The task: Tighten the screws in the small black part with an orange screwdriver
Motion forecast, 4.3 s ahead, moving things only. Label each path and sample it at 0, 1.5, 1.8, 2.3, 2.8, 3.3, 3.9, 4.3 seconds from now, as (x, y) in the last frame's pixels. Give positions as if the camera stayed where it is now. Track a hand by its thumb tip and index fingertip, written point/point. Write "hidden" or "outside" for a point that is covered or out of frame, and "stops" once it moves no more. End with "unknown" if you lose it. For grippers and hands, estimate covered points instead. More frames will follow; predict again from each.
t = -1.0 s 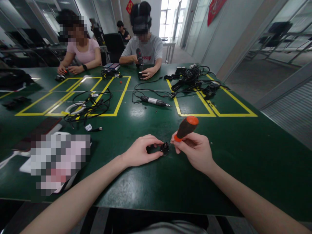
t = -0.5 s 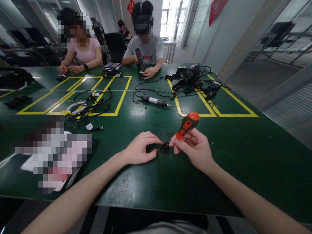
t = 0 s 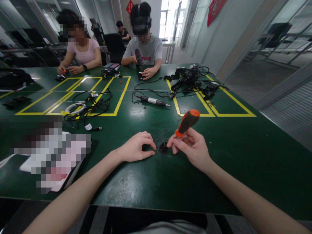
orange and black screwdriver: (183, 128) (180, 129) (185, 128) (187, 134) (178, 129) (185, 131) (182, 132) (182, 133)
left hand: (155, 153)/(155, 152) (157, 148)/(165, 145) (158, 148)/(165, 146) (157, 148)/(165, 146) (157, 149)/(165, 146) (159, 151)/(166, 146) (162, 155)/(164, 147) (163, 156)/(164, 147)

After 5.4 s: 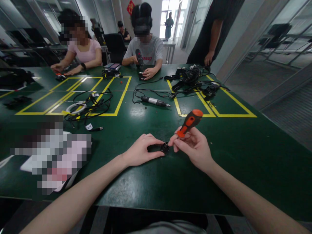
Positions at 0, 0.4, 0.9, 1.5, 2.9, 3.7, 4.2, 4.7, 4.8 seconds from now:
right hand: (174, 139)/(176, 137) (173, 138)/(170, 139) (174, 137)/(174, 139) (174, 136)/(177, 139) (175, 139)/(177, 139) (172, 141)/(172, 142) (173, 141)/(174, 143) (175, 141)/(175, 137) (172, 141)/(175, 142)

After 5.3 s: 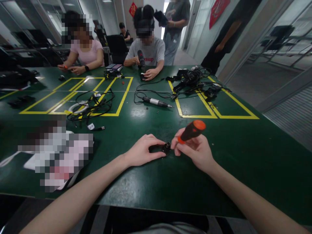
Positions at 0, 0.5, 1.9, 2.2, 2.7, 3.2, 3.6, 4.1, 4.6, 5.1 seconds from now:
orange and black screwdriver: (186, 136) (182, 130) (186, 133) (179, 132) (181, 131) (181, 132) (183, 133) (185, 134) (184, 137) (183, 135)
left hand: (166, 157)/(167, 149) (165, 157)/(166, 147) (164, 157)/(165, 148) (165, 157)/(165, 148) (164, 155)/(165, 150) (164, 157)/(159, 150) stops

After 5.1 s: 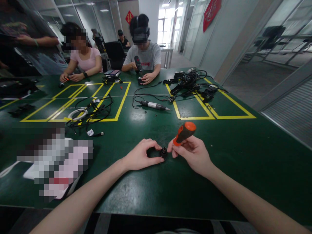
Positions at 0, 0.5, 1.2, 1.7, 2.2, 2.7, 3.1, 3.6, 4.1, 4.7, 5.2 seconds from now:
orange and black screwdriver: (180, 138) (183, 135) (182, 134) (181, 139) (180, 136) (183, 138) (178, 131) (180, 131) (178, 130) (181, 133) (181, 135)
right hand: (172, 147)/(173, 147) (173, 144)/(173, 144) (172, 143)/(172, 146) (171, 148)/(171, 148) (170, 146)/(172, 147) (170, 146)/(172, 149) (174, 141)/(170, 142) (174, 140)/(169, 143) (174, 141)/(168, 144) (173, 143)/(170, 143) (173, 144)/(170, 142)

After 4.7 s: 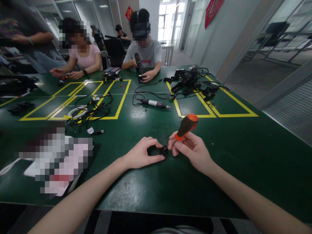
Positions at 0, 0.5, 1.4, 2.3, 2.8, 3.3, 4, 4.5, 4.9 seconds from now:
left hand: (164, 159)/(160, 152) (164, 159)/(160, 152) (164, 159)/(160, 152) (164, 158)/(161, 152) (164, 159)/(161, 152) (164, 159)/(163, 151) (164, 156)/(167, 147) stops
right hand: (174, 141)/(171, 141) (174, 142)/(170, 140) (172, 142)/(171, 146) (172, 146)/(172, 144) (172, 144)/(173, 143) (176, 138)/(174, 136) (175, 139)/(175, 139) (175, 140)/(172, 137) (170, 146)/(174, 147)

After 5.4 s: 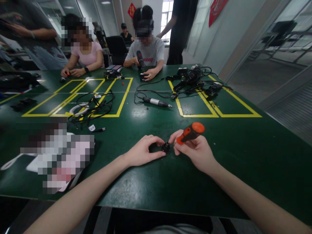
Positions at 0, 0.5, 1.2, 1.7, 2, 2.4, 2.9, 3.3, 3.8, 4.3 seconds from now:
orange and black screwdriver: (185, 136) (186, 131) (184, 129) (184, 130) (186, 131) (186, 126) (185, 128) (184, 132) (185, 134) (187, 132)
right hand: (173, 143)/(173, 145) (175, 139)/(176, 143) (177, 138)/(174, 141) (177, 138)/(174, 141) (176, 139)/(176, 142) (177, 138)/(175, 139) (177, 139)/(173, 139) (172, 142)/(174, 144) (173, 142)/(174, 146) (173, 142)/(175, 140)

